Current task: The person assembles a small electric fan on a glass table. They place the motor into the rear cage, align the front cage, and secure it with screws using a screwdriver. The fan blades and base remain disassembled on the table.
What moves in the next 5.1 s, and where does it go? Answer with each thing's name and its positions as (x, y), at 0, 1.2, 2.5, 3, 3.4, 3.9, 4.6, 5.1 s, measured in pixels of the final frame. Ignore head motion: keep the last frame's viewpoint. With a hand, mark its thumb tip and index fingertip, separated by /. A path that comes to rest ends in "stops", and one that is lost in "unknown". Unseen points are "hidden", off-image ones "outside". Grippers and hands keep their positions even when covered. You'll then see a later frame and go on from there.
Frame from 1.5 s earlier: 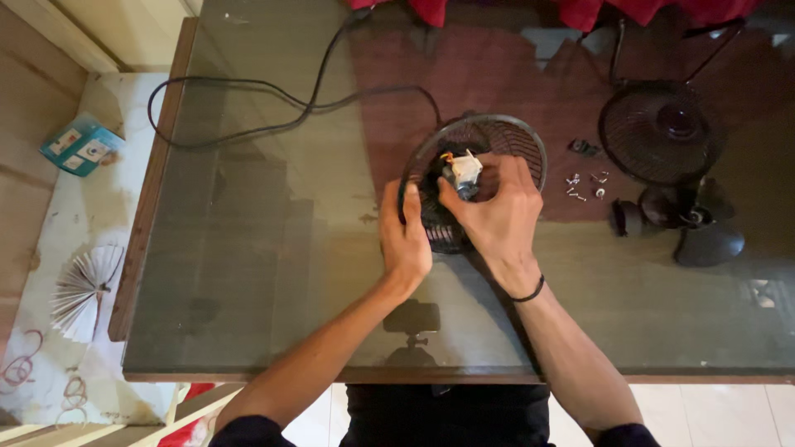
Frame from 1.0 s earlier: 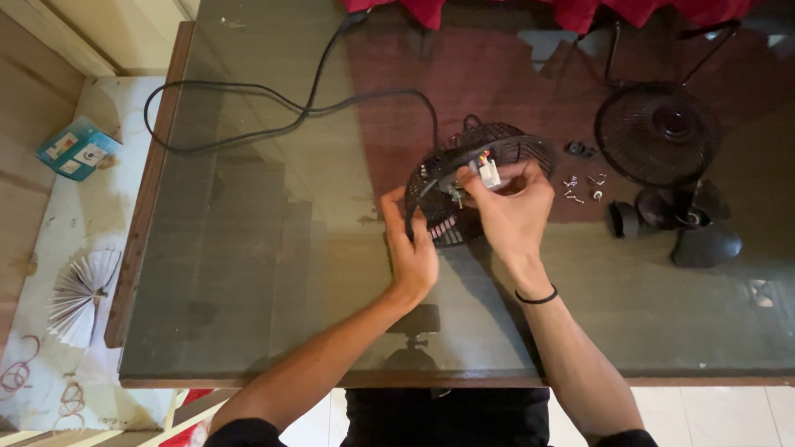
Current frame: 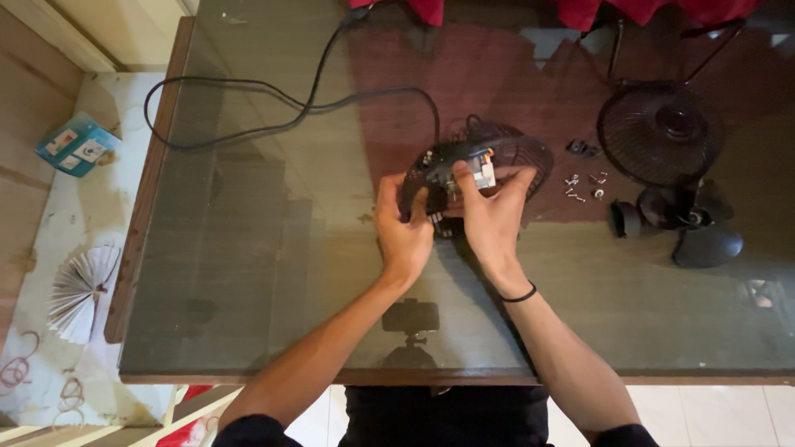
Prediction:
black rear fan cage: (476, 179) (457, 183) (451, 188) (451, 198) (455, 200) (454, 202) (454, 197) (458, 197)
metal fan motor: (476, 173) (439, 182) (441, 193) (443, 202) (446, 204) (446, 206) (449, 196) (450, 184)
left hand: (423, 188)/(415, 179) (399, 171)/(398, 167) (399, 172)/(400, 163) (405, 173)/(403, 157) (400, 185)/(409, 156) (403, 184)/(414, 155) (412, 183)/(411, 150) (400, 185)/(390, 145)
right hand: (462, 164)/(496, 168) (436, 206)/(439, 156) (446, 219)/(441, 173) (449, 225)/(433, 186) (459, 229)/(435, 188) (463, 232)/(438, 190) (472, 220)/(435, 189) (429, 185)/(482, 174)

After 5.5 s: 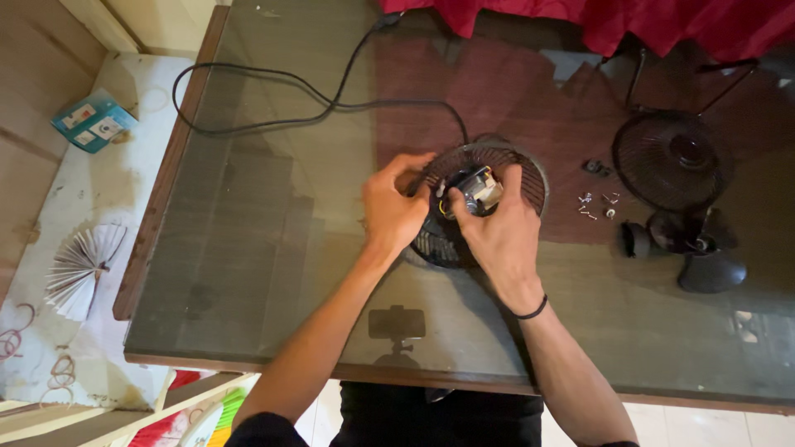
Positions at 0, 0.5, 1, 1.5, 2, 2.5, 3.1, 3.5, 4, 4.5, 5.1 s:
black rear fan cage: (478, 204) (472, 209) (511, 192) (485, 204) (473, 208) (475, 206) (479, 206) (461, 199) (466, 208) (474, 205) (468, 212)
metal fan motor: (478, 191) (471, 196) (512, 178) (484, 191) (469, 198) (471, 196) (478, 192) (458, 182) (465, 189) (474, 189) (472, 203)
left hand: (426, 182)/(430, 158) (436, 175)/(433, 141) (459, 199)/(452, 154) (418, 168)/(439, 163) (412, 169)/(456, 172) (425, 168)/(454, 170) (409, 180)/(445, 180) (387, 163)/(434, 157) (401, 167)/(448, 165) (407, 175)/(454, 177) (412, 176)/(438, 181)
right hand: (453, 191)/(493, 173) (452, 205)/(476, 170) (487, 176)/(522, 165) (464, 200)/(487, 169) (467, 196)/(476, 172) (454, 215)/(471, 169) (459, 209)/(485, 161) (446, 220)/(492, 168) (441, 213)/(484, 172) (454, 202)/(481, 192) (447, 213)/(476, 170)

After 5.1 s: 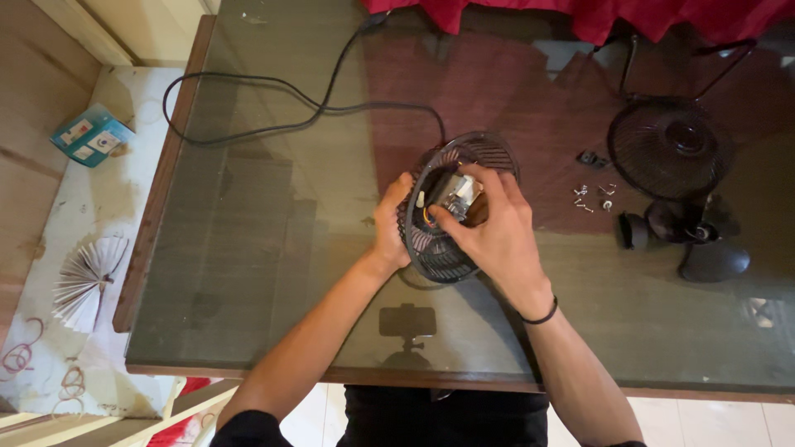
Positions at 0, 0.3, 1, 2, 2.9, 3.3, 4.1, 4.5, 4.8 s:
black rear fan cage: (461, 206) (458, 209) (449, 208) (449, 185) (480, 248) (480, 248) (480, 248) (480, 248) (474, 226)
metal fan motor: (457, 197) (460, 198) (449, 198) (443, 182) (478, 245) (478, 245) (478, 245) (478, 245) (471, 222)
small black plastic cover: (634, 231) (634, 231) (634, 231) (634, 231) (612, 234) (601, 275) (539, 262) (509, 256) (493, 250)
left hand: (402, 172)/(429, 175) (399, 172)/(440, 172) (413, 179)/(438, 167) (408, 172)/(433, 162) (462, 243)/(456, 223) (592, 305)/(639, 286) (387, 197)/(390, 193) (410, 190)/(410, 177) (422, 214)/(424, 188)
right hand: (436, 208)/(463, 163) (433, 210)/(465, 172) (427, 211)/(459, 166) (605, 251)/(636, 244) (616, 248)/(633, 253) (617, 286)/(623, 281) (537, 227)/(533, 226) (494, 261)/(491, 242) (483, 265)/(485, 238)

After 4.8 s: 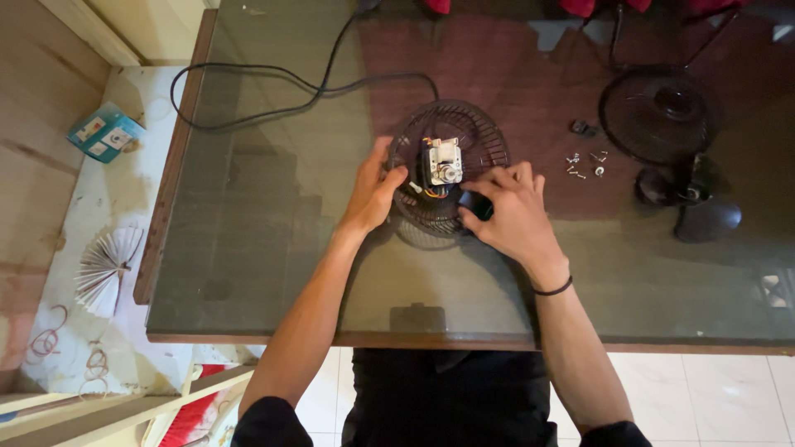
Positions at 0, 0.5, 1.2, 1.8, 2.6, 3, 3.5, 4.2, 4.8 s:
small black plastic cover: (476, 204) (489, 191) (492, 199) (473, 208) (482, 203) (479, 205) (464, 210) stops
right hand: (464, 215)/(465, 189) (492, 175)/(489, 169) (475, 201)/(484, 194) (471, 222)/(459, 194) (460, 216)/(466, 189) (465, 213)/(460, 188) (455, 211)/(452, 203) (448, 214)/(446, 202) (447, 213)/(448, 200)

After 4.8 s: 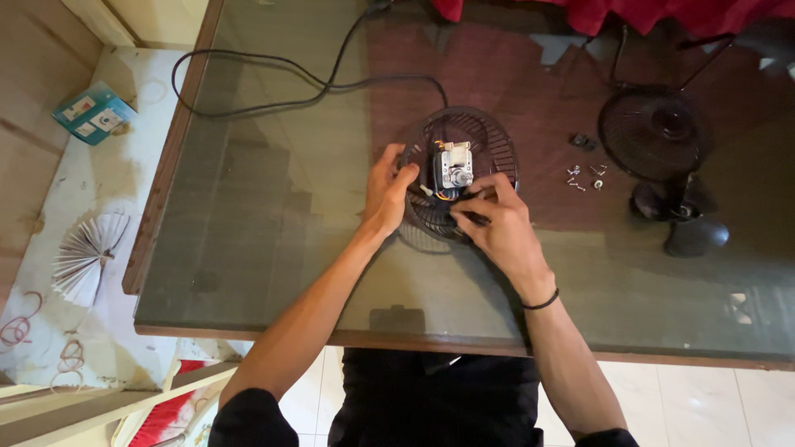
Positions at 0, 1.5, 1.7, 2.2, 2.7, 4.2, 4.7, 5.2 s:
black rear fan cage: (458, 173) (466, 175) (464, 173) (486, 164) (487, 176) (484, 158) (489, 157) (475, 167)
metal fan motor: (455, 166) (462, 167) (460, 166) (479, 153) (481, 158) (480, 154) (482, 155) (474, 169)
small black plastic cover: (467, 215) (481, 208) (465, 209) (481, 195) hidden hidden hidden hidden
black-handled screwdriver: hidden hidden hidden hidden (485, 254) (500, 272) stops
left hand: (414, 168)/(417, 154) (413, 177)/(418, 163) (414, 175)/(416, 163) (427, 182)/(438, 140) (466, 207)/(462, 142) (452, 197)/(455, 143) (454, 196)/(452, 145) (430, 171)/(436, 150)
right hand: (455, 217)/(456, 204) (465, 202)/(475, 195) (452, 212)/(460, 192) (469, 195)/(480, 182) (478, 203)/(486, 180) (486, 194)/(482, 174) (496, 186)/(486, 173) (475, 203)/(467, 191)

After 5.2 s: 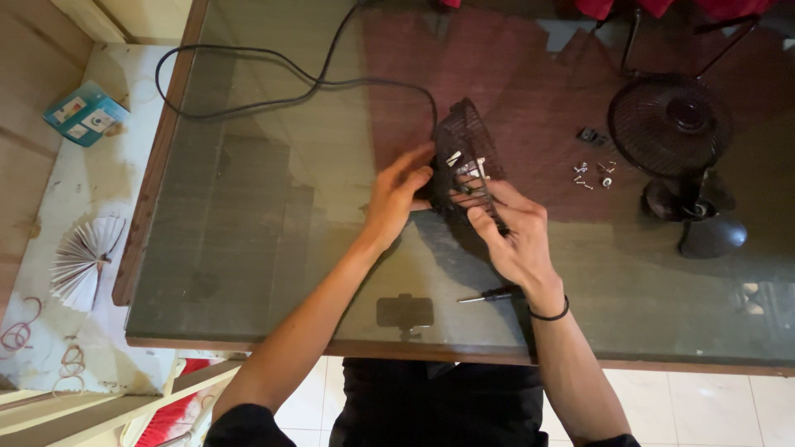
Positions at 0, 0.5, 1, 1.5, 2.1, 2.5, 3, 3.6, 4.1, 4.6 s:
black rear fan cage: (472, 168) (475, 169) (481, 165) (485, 161) (481, 162) (477, 166) (462, 172) (457, 175) (469, 172) (476, 176)
left hand: (425, 171)/(431, 148) (434, 177)/(435, 156) (448, 202)/(447, 141) (452, 207)/(442, 141) (441, 193)/(446, 153) (416, 170)/(439, 159) (397, 164)/(423, 152) (374, 169)/(422, 148) (400, 184)/(425, 168) (408, 186)/(425, 173)
right hand: (471, 207)/(463, 195) (468, 212)/(459, 198) (491, 197)/(475, 191) (500, 191)/(482, 180) (483, 204)/(471, 193) (460, 219)/(459, 204) (429, 252)/(432, 211) (534, 176)/(499, 167) (570, 189)/(502, 156) (557, 187)/(514, 160)

